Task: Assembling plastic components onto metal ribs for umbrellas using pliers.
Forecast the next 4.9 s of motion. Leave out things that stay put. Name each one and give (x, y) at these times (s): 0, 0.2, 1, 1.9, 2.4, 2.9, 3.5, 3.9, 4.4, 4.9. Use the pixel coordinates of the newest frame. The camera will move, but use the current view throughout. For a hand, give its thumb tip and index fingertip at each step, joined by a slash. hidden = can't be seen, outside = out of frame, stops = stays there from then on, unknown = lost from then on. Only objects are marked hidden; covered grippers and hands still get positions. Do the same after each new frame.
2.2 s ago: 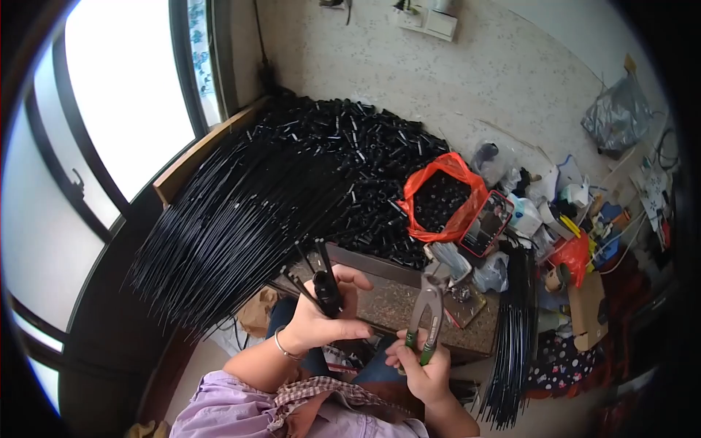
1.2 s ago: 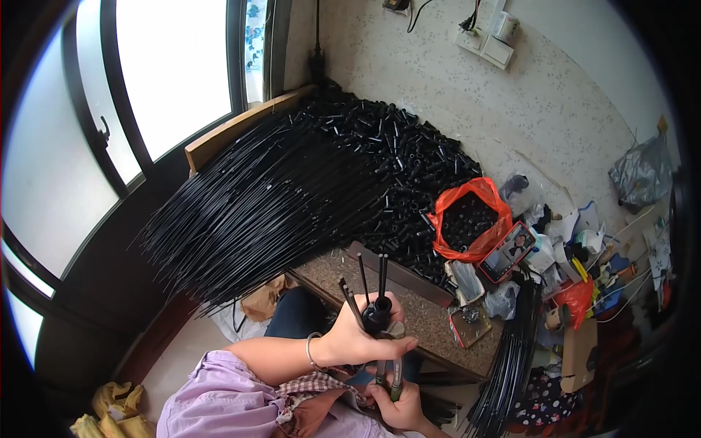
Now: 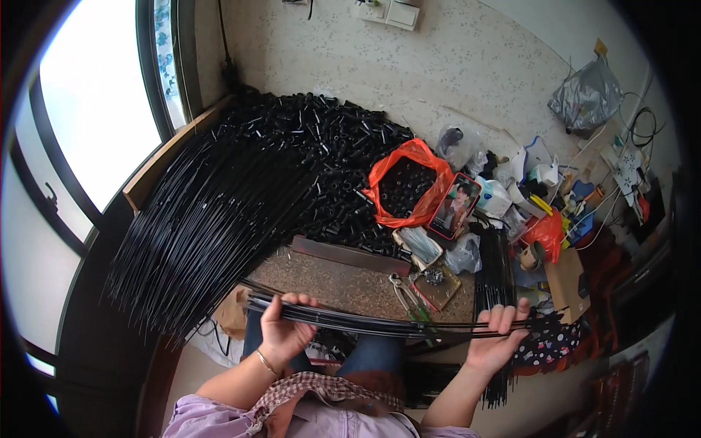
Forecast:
black umbrella rib assembly with runner: (389, 326) (416, 343) (366, 331) (388, 311) (336, 339) (328, 356) (340, 346) (354, 340) (344, 347) (347, 347)
small black plastic notch cap: hidden hidden hidden hidden (360, 308) (352, 318) (363, 318) (384, 300) (372, 319) (359, 326)
left hand: (273, 295)/(292, 299) (332, 337)/(346, 348) (384, 311)/(384, 303) (397, 229)/(403, 227) (348, 305)/(358, 299) (336, 317)/(346, 309) (354, 314)/(364, 310) (374, 311)/(370, 304) (370, 333)/(361, 312) (354, 337)/(370, 324)
right hand: (525, 337)/(522, 294) (539, 343)/(522, 311) (408, 319)/(405, 314) (419, 277)/(414, 273) (372, 319)/(373, 305) (361, 334)/(366, 317) (369, 327)/(361, 305) (385, 313)/(388, 290) (376, 329)/(374, 312) (356, 341)/(367, 299)

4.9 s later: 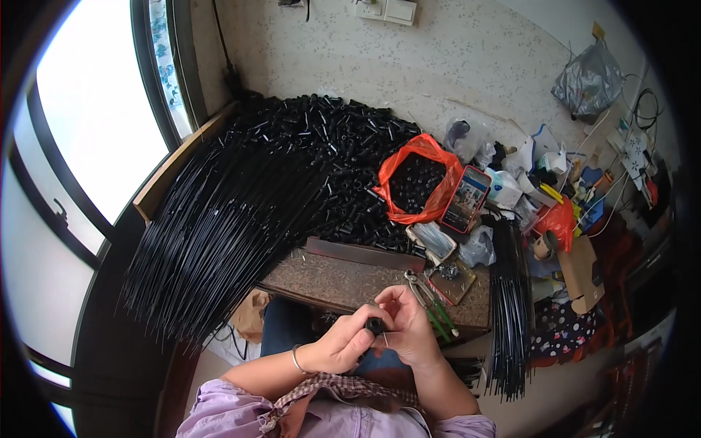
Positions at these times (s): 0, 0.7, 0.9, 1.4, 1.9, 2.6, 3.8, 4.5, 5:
green-handled pliers: (430, 303) (430, 303) (430, 303) (400, 307) (380, 327) (381, 358) (387, 340) (373, 337) (424, 274)
black umbrella rib assembly with runner: (364, 346) (360, 334) (356, 332) (353, 316) (322, 307) (340, 307) (346, 304) (346, 301) (349, 294)
small black plastic notch cap: (375, 325) (357, 313) (356, 320) (353, 306) (348, 303) (339, 296) (346, 293) stops
left hand: (370, 336)/(386, 323) (361, 321)/(368, 315) (366, 326)/(364, 316) (364, 310)/(382, 308) (319, 271)/(352, 271) (364, 313)/(373, 292) (386, 316)/(375, 288) (382, 299)/(373, 284) (386, 301)/(379, 277)
right hand: (373, 339)/(383, 298) (376, 324)/(386, 308) (388, 335)/(390, 327) (409, 338)/(409, 326) (407, 359)/(412, 353) (384, 382)/(373, 382) (395, 365)/(374, 343) (368, 358)/(371, 363) (444, 279)/(444, 273)

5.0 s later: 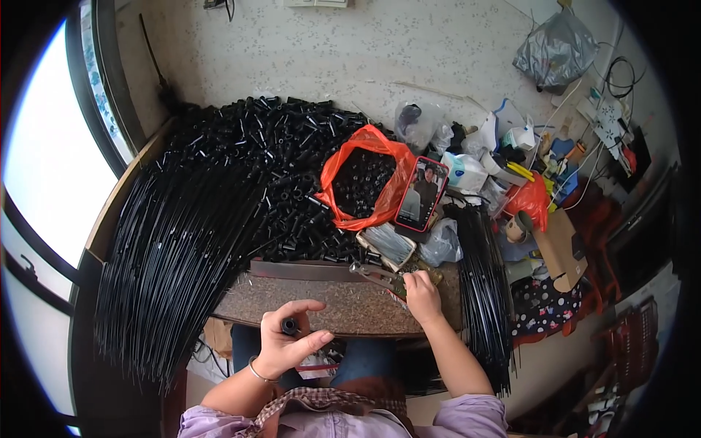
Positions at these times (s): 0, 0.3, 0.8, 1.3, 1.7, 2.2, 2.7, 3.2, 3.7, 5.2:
green-handled pliers: (386, 281) (392, 263) (403, 322) (416, 366) (359, 343) (347, 383) (339, 368) (332, 365) (343, 311) (371, 318)
black umbrella rib assembly with runner: (290, 331) (296, 338) (328, 356) (322, 366) (265, 342) (289, 353) (275, 344) (276, 346) (242, 336) hidden
small black plastic notch cap: (289, 325) (295, 332) (328, 349) (322, 358) (264, 335) (286, 345) (271, 335) (273, 338) (241, 329) hidden
left hand: (332, 335)/(321, 307) (336, 343)/(329, 319) (368, 366)/(351, 313) (360, 378)/(337, 321) (304, 363)/(301, 303) (326, 359)/(315, 340) (319, 350)/(304, 330) (315, 349)/(298, 327) (266, 324)/(270, 315) (173, 273)/(173, 271)
right hand: (408, 283)/(407, 277) (413, 283)/(416, 275) (351, 350)/(365, 336) (333, 362)/(354, 351) (361, 375)/(355, 373) (367, 401)/(348, 387) (349, 390)/(345, 358) (341, 386)/(340, 365) (352, 336)/(362, 318) (500, 289)/(505, 287)

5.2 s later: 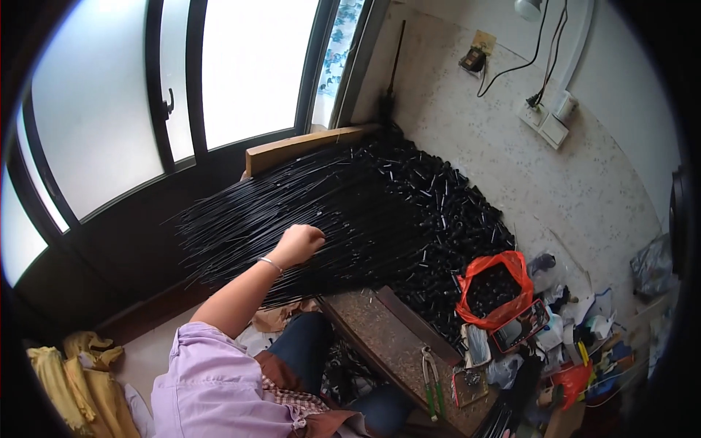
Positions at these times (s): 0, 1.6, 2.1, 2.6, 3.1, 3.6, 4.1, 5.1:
bunch of loose black umbrella ribs: hidden (403, 163) (460, 246) (466, 305) (458, 324) (452, 324) (458, 325) (471, 322)
left hand: (322, 243)/(320, 240) (399, 180)/(396, 177) (468, 263)/(461, 264) (474, 308)/(478, 306) (444, 320)/(447, 327) (441, 300)/(445, 304) (406, 317)/(399, 314) (403, 264)/(406, 273)
right hand: (511, 428)/(511, 432) (428, 390)/(430, 384) (432, 396)/(433, 388) (406, 373)/(415, 359) (442, 372)/(434, 369) (438, 357)/(445, 348) (426, 376)/(419, 369) (434, 375)/(429, 368)

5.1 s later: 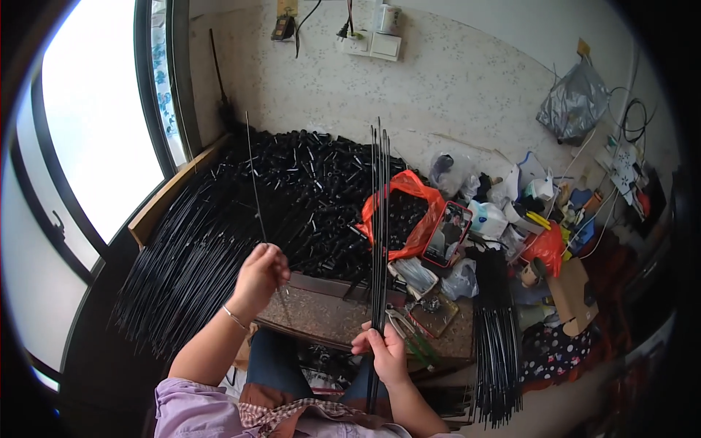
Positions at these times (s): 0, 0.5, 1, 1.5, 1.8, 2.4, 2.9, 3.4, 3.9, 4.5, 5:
bunch of loose black umbrella ribs: (379, 263) (382, 265) (367, 336) (348, 326) (359, 320) (348, 310) (344, 294) (346, 286) (339, 285) (339, 290) (339, 296)
single black umbrella rib: (262, 224) (359, 244) hidden hidden hidden hidden hidden hidden hidden hidden hidden
left hand: (276, 249)/(284, 256) (390, 284)/(396, 277) (354, 375)/(360, 369) (353, 351)/(350, 313) (345, 362)/(369, 351) (352, 353)/(365, 340) (365, 343)/(373, 335) (364, 333)/(375, 326) (368, 321)/(376, 312) (373, 333)/(380, 322) (373, 347)/(380, 333)
right hand: (374, 329)/(366, 325) (359, 360)/(357, 350) (390, 290)/(356, 302) (426, 313)/(372, 319) (380, 292)/(365, 298) (348, 343)/(344, 327) (384, 286)/(375, 273) (414, 276)/(414, 272) (391, 320)/(385, 311) (396, 332)/(389, 322) (383, 332)/(377, 322)

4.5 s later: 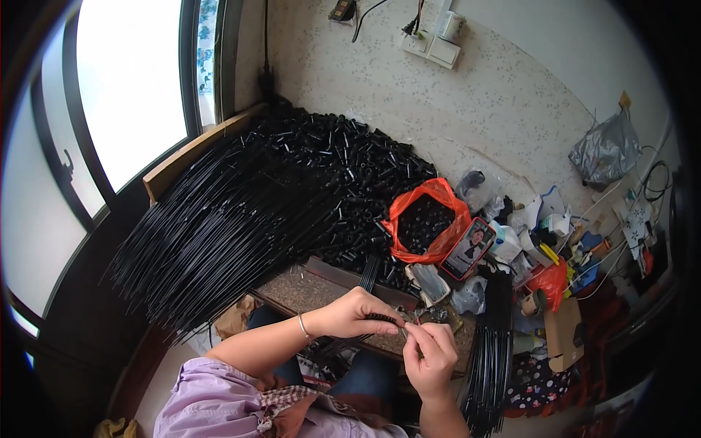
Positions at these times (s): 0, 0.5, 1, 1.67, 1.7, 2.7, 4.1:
bunch of loose black umbrella ribs: (367, 285) (364, 290) (363, 288) (363, 287) (363, 287) (361, 296) (346, 324)
short thin metal wire: (403, 331) (396, 324) (398, 320) (395, 330) (393, 331) (373, 324) hidden
left hand: (394, 333)/(401, 323) (390, 347)/(397, 334) (389, 347)/(401, 330) (386, 348)/(396, 332) (386, 348)/(395, 333) (371, 352)/(382, 330) (339, 364)/(354, 325)
right hand: (415, 336)/(413, 325) (404, 333)/(403, 323) (403, 326)/(403, 316) (404, 335)/(404, 327) (403, 336)/(403, 328) (383, 329)/(382, 314) (403, 276)/(396, 274)

